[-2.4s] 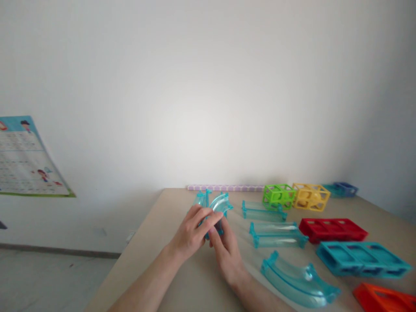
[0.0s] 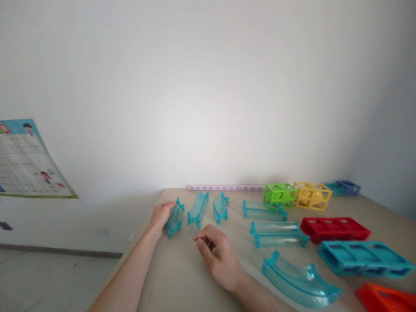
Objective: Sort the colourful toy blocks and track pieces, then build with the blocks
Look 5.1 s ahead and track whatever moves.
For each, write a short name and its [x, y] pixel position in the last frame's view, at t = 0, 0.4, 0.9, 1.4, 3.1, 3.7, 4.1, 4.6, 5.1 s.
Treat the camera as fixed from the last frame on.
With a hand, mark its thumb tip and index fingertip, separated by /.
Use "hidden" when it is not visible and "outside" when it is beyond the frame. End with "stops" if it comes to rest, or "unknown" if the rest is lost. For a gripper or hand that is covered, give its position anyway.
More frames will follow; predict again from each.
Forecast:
purple and white snake twist puzzle: [228, 188] [228, 188] [228, 188] [229, 186] [208, 263] [207, 273] [209, 273] [206, 271] [204, 272]
right hand: [200, 240]/[194, 245] [197, 245]/[191, 252] [196, 249]/[191, 255] [194, 251]/[189, 254] [212, 220]/[185, 243] [198, 240]/[185, 253] [200, 232]/[191, 251] [201, 231]/[192, 254] [202, 231]/[192, 255]

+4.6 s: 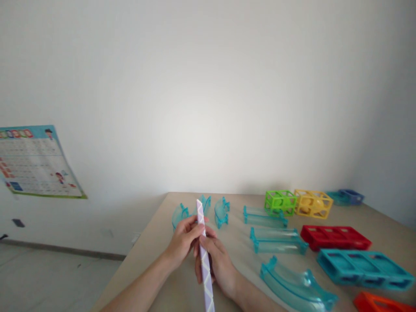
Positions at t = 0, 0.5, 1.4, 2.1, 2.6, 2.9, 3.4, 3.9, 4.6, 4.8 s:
purple and white snake twist puzzle: [205, 265] [203, 266] [215, 268] [202, 273] [218, 271] [219, 269] [214, 278] [216, 280] [219, 279] [220, 278]
left hand: [205, 225]/[208, 222] [201, 227]/[205, 219] [200, 231]/[207, 221] [195, 220]/[202, 215] [197, 231]/[204, 229] [200, 227]/[202, 230] [200, 228]/[198, 241] [204, 229]/[198, 241] [198, 238]/[199, 246] [196, 232]/[194, 243]
right hand: [202, 233]/[194, 254] [203, 233]/[193, 255] [206, 227]/[200, 248] [198, 241]/[187, 254] [207, 234]/[203, 254] [209, 232]/[207, 252] [198, 242]/[195, 255] [199, 242]/[203, 259] [200, 242]/[198, 261] [206, 235]/[197, 254]

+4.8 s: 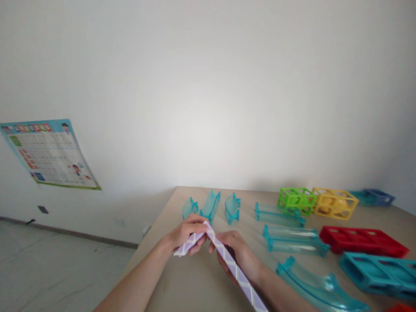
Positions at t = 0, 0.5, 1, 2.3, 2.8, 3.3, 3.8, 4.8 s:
purple and white snake twist puzzle: [240, 276] [247, 244] [290, 217] [258, 251] [267, 243] [292, 209] [248, 192] [232, 195]
left hand: [208, 227]/[206, 238] [191, 205]/[191, 223] [216, 210]/[223, 226] [218, 210]/[220, 226] [215, 205]/[226, 214] [223, 208]/[225, 234] [230, 218]/[230, 238] [232, 227]/[233, 240]
right hand: [218, 230]/[209, 249] [224, 236]/[210, 229] [231, 216]/[226, 209] [225, 229]/[229, 222] [226, 223]/[225, 216] [236, 222]/[232, 218] [242, 218]/[230, 217] [239, 219]/[230, 226]

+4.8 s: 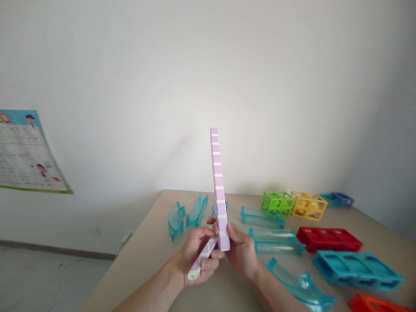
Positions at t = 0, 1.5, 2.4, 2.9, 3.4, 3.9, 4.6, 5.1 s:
purple and white snake twist puzzle: [220, 199] [222, 196] [234, 199] [228, 195] [215, 193] [229, 198] [232, 206] [232, 205]
left hand: [219, 232]/[220, 245] [219, 233]/[218, 236] [212, 218]/[215, 230] [215, 222]/[215, 234] [216, 218]/[225, 228] [213, 219]/[222, 241] stops
right hand: [227, 223]/[218, 231] [224, 219]/[216, 219] [223, 218]/[218, 223] [217, 224]/[214, 231] [214, 227]/[212, 230] [219, 221]/[215, 216] [223, 221]/[219, 218] [223, 221]/[218, 218]

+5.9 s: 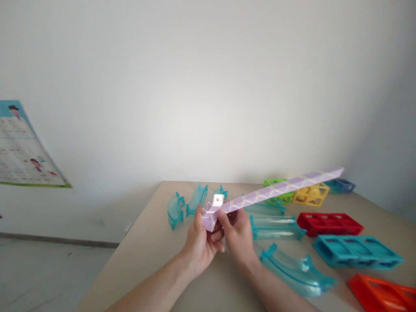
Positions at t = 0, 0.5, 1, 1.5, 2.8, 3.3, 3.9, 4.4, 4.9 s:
purple and white snake twist puzzle: [248, 198] [246, 197] [241, 204] [239, 206] [222, 229] [229, 223] [233, 217] [233, 215] [232, 210]
left hand: [203, 204]/[218, 215] [200, 204]/[216, 213] [208, 204]/[212, 208] [195, 196]/[204, 206] [204, 209]/[211, 199] [209, 211]/[212, 204] [217, 217]/[206, 200] [205, 206]/[220, 213] [207, 206]/[220, 207]
right hand: [219, 210]/[221, 209] [217, 212]/[217, 215] [219, 208]/[221, 218] [229, 205]/[227, 208] [208, 229]/[218, 223] [217, 221]/[223, 227] [224, 209]/[229, 222] [223, 215]/[221, 212] [222, 209]/[220, 213]

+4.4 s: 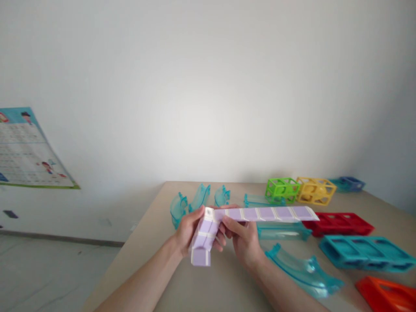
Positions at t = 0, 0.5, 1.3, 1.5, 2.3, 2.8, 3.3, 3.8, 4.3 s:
purple and white snake twist puzzle: [234, 214] [234, 209] [233, 218] [232, 219] [230, 217] [229, 216] [228, 222] [226, 226] [224, 214]
left hand: [206, 206]/[222, 212] [208, 205]/[221, 206] [209, 206]/[218, 208] [211, 207]/[218, 213] [207, 207]/[215, 207] [207, 204]/[213, 207] [211, 209]/[212, 211] [216, 219]/[215, 220] [218, 209]/[223, 226]
right hand: [225, 215]/[222, 211] [223, 208]/[222, 212] [220, 214]/[225, 227] [219, 214]/[225, 227] [226, 208]/[224, 229] [227, 207]/[224, 225] [219, 222]/[217, 215] [222, 217]/[224, 228] [218, 218]/[222, 231]

